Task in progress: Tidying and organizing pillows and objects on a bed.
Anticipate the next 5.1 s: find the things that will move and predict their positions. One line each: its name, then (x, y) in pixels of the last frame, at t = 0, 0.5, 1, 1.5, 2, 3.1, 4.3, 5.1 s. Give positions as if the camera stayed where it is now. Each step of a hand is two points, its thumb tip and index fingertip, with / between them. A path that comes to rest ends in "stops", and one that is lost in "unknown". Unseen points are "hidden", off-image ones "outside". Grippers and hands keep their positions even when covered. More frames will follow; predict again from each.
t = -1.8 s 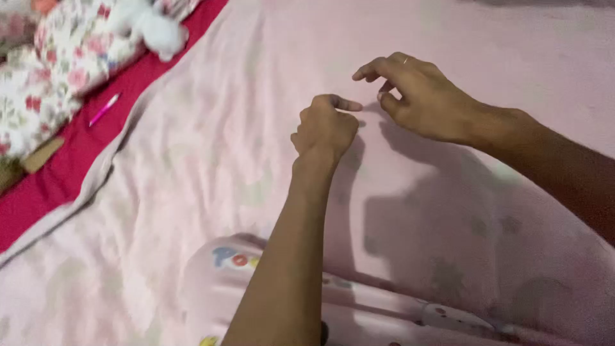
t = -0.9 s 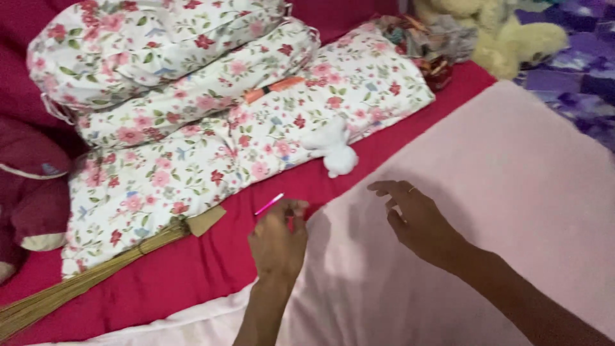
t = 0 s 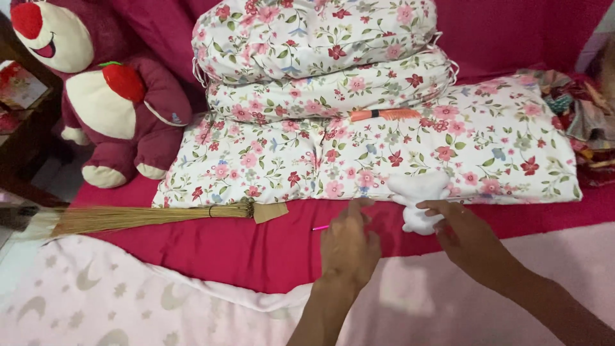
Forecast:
small white teddy bear: (419, 200) (419, 200) (419, 200) (419, 200) (401, 201) (365, 187) (312, 155) (315, 155)
left hand: (368, 236)/(366, 207) (416, 194)/(409, 177) (435, 184)/(428, 168) (403, 176)/(402, 165) (375, 179)/(381, 169) (359, 185)/(332, 165) (287, 133)/(294, 138) (290, 133)/(297, 140)
right hand: (439, 227)/(424, 204) (466, 183)/(448, 167) (477, 184)/(453, 170) (447, 184)/(431, 164) (416, 205)/(408, 181) (376, 161)/(382, 163) (318, 156)/(320, 149) (318, 154)/(320, 145)

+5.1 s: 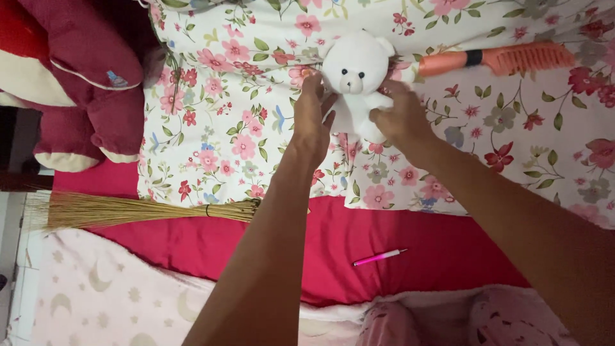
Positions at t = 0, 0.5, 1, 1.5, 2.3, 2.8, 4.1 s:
pink and white pen: (380, 257) (380, 257) (380, 257) (368, 243) (390, 163) (316, 188) (291, 132)
left hand: (313, 75)/(326, 76) (330, 159)/(334, 154) (339, 209)/(340, 201) (342, 219)/(350, 205) (375, 187)/(378, 175) (322, 203)/(324, 201) (297, 136)/(283, 122)
right hand: (372, 115)/(374, 88) (381, 191)/(376, 177) (388, 251)/(379, 240) (386, 241)/(386, 232) (411, 154)/(395, 133) (397, 171)/(391, 144) (408, 122)/(409, 86)

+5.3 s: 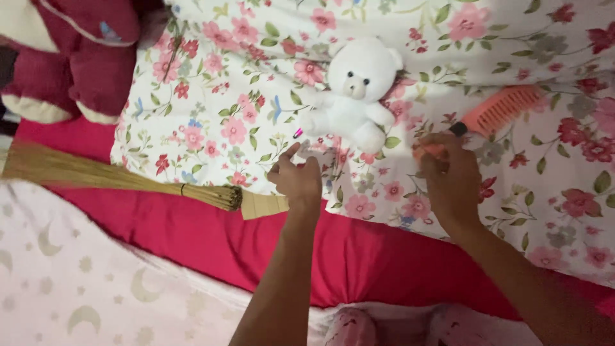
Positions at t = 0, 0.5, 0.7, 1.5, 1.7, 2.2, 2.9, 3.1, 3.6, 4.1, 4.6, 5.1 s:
orange wide-tooth comb: (478, 119) (429, 162) (406, 182) outside outside outside outside outside (60, 311) (86, 281) (94, 281) (88, 296)
straw stick broom: (120, 181) (120, 181) (120, 181) (120, 181) (120, 181) (120, 181) (120, 181) (120, 181) (120, 181) (120, 181) (93, 195) (98, 228)
left hand: (309, 161)/(293, 149) (313, 189)/(302, 183) (320, 194)/(323, 188) outside outside outside outside outside (120, 285)/(130, 269) (131, 264)/(139, 247) (142, 262)/(144, 249) (132, 275)/(145, 259)
right hand: (424, 158)/(424, 143) (377, 206)/(382, 198) (372, 232)/(374, 223) outside outside outside outside outside (157, 280)/(144, 268) (188, 214)/(167, 185) (196, 237)/(208, 214) (185, 315)/(205, 284)

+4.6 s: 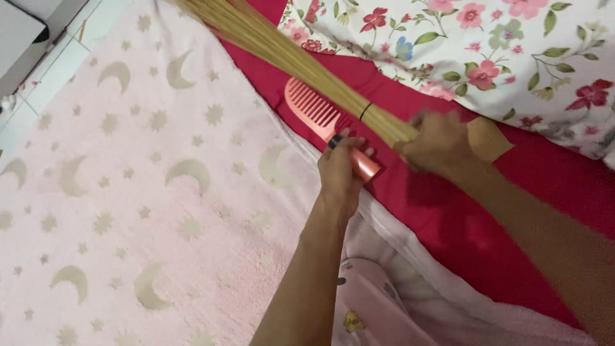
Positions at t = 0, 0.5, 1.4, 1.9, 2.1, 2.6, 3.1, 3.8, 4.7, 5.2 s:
orange wide-tooth comb: (327, 129) (329, 136) outside outside hidden hidden hidden hidden hidden hidden
straw stick broom: (293, 61) (315, 97) hidden hidden hidden hidden hidden hidden hidden hidden
left hand: (358, 140)/(352, 130) (351, 146)/(358, 139) outside unknown
right hand: (398, 147)/(414, 131) (397, 214)/(410, 196) outside outside unknown

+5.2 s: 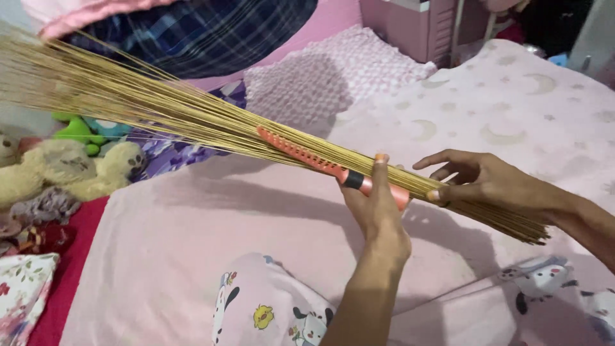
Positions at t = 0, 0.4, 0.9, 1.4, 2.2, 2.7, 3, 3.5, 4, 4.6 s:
orange wide-tooth comb: (332, 170) (376, 143) (422, 116) (431, 116) (460, 67) (477, 60) (475, 46) (463, 38) (453, 31) (473, 15)
straw stick broom: (264, 141) (292, 95) (316, 50) (326, 57) outside outside outside outside outside outside
left hand: (382, 159)/(348, 163) (433, 137)/(390, 130) (484, 117)/(430, 113) (487, 113)/(426, 110) (523, 78)/(488, 65) (532, 73)/(510, 66) (522, 59)/(501, 52) (496, 49)/(485, 46) (481, 43)/(475, 37) (503, 25)/(496, 22)
right hand: (420, 194)/(419, 167) (456, 185)/(454, 172) (492, 174)/(483, 158) (488, 168)/(477, 153) (522, 141)/(502, 127) (528, 126)/(517, 116) (519, 108)/(506, 100) (493, 89)/(488, 85) (479, 79)/(476, 72) (502, 57)/(494, 55)

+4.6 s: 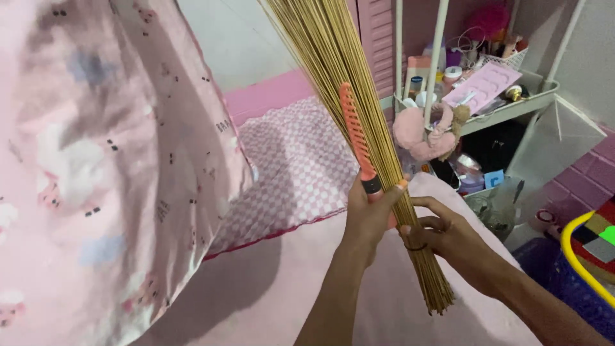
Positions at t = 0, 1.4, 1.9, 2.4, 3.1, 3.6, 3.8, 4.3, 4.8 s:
orange wide-tooth comb: (363, 159) (368, 128) (357, 125) (370, 121) (357, 120) (346, 125) (343, 125) (340, 123) (330, 131)
straw stick broom: (341, 82) (374, 68) (359, 67) (373, 60) (372, 82) (356, 88) (356, 84) (353, 78) (338, 80)
left hand: (400, 184)/(395, 171) (388, 162)/(385, 143) (372, 158)/(370, 143) (376, 161)/(376, 140) (369, 158)/(363, 133) (359, 155)/(340, 133) (357, 151)/(345, 127) (352, 149)/(350, 139) (340, 155)/(341, 142)
right hand: (404, 223)/(398, 207) (382, 199)/(389, 183) (361, 195)/(366, 182) (369, 194)/(373, 184) (375, 207)/(382, 188) (364, 197)/(372, 166) (360, 177)/(362, 168) (357, 120)/(361, 117) (339, 117)/(345, 103)

